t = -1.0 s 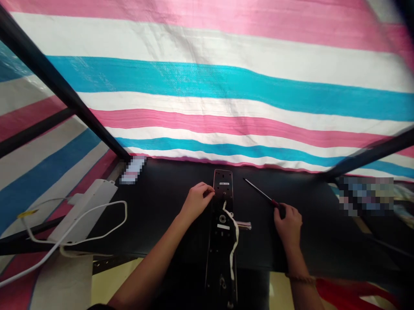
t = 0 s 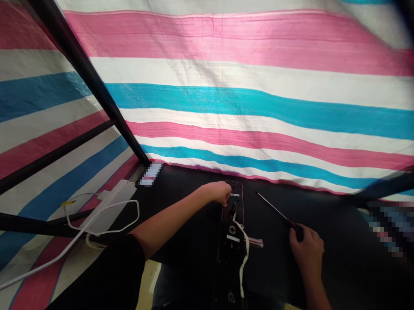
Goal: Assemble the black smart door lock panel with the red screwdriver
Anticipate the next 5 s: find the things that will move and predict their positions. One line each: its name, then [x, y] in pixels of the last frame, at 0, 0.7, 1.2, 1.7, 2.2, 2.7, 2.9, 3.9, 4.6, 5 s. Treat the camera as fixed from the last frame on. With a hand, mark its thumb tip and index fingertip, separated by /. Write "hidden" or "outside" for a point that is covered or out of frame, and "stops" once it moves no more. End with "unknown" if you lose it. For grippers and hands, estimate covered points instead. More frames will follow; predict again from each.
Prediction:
black smart door lock panel: [232, 246] [232, 240] [230, 237] [231, 243] [230, 244] stops
red-handled screwdriver: [281, 214] [282, 216] [281, 213] [279, 212] [307, 217] [260, 194] [255, 194] [253, 220] [258, 201] [241, 184]
left hand: [224, 207]/[225, 203] [229, 204]/[232, 191] [231, 201]/[230, 188] [231, 204]/[230, 188] [233, 209]/[229, 191] [233, 217]/[225, 200] [233, 216]/[226, 200] [233, 216]/[226, 200] [231, 217]/[226, 201] [229, 217]/[225, 202]
right hand: [293, 230]/[298, 224] [292, 230]/[297, 224] [293, 228]/[297, 223] [292, 226]/[297, 223] [324, 222]/[327, 223] [260, 196]/[260, 188] [255, 196]/[255, 187] [256, 233]/[253, 219] [257, 203]/[257, 196] [229, 184]/[236, 175]

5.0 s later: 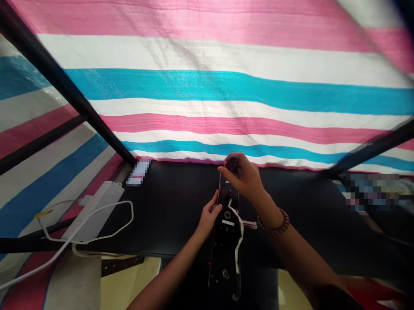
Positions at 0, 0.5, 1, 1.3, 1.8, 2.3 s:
red-handled screwdriver: [231, 171] [228, 164] [232, 165] [236, 162] [237, 167] [237, 167]
right hand: [219, 171]/[225, 162] [233, 158]/[218, 157] [233, 164]/[220, 163] [234, 157]/[228, 160] [232, 169]/[230, 157] [232, 170]/[226, 159]

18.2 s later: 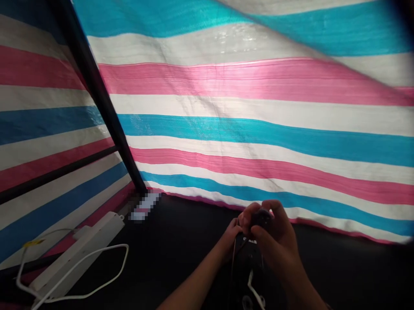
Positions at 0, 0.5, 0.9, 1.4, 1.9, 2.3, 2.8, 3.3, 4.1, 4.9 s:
black smart door lock panel: hidden [247, 283] [247, 298] outside outside outside outside outside [250, 306] [250, 307]
red-handled screwdriver: [255, 226] [250, 227] [263, 220] [281, 226] [318, 242] [314, 251] outside outside stops
right hand: [251, 227]/[262, 214] [256, 224]/[256, 213] [255, 220]/[266, 208] [272, 206]/[274, 212] [324, 218]/[320, 227] [295, 246]/[295, 241] [302, 275]/[298, 261] [302, 302]/[299, 283] [251, 216]/[245, 219] [255, 219]/[250, 216]

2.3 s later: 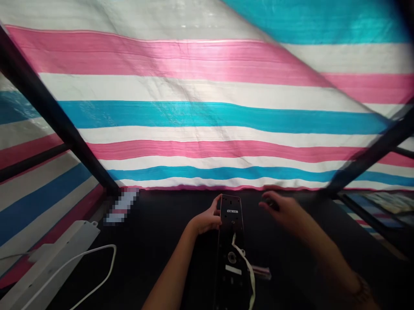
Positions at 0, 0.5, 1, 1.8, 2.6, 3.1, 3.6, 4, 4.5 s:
black smart door lock panel: [233, 267] [234, 269] [235, 278] [235, 260] [234, 262] [234, 261] [234, 262] [234, 267] [235, 265]
red-handled screwdriver: [274, 205] [287, 244] [304, 252] stops
left hand: [224, 224]/[223, 196] [225, 227]/[225, 196] [223, 220]/[227, 196] [216, 192]/[223, 192] [221, 215]/[227, 196] [220, 210]/[226, 196] [221, 196]/[231, 199] [221, 199]/[230, 201] [220, 195]/[232, 197]
right hand: [262, 205]/[262, 202] [269, 226]/[266, 217] [270, 244]/[267, 232] [228, 192]/[225, 196] [233, 194]/[229, 193] [235, 194]/[229, 198] [238, 198]/[231, 200] [238, 199]/[230, 202] [238, 197]/[227, 199]

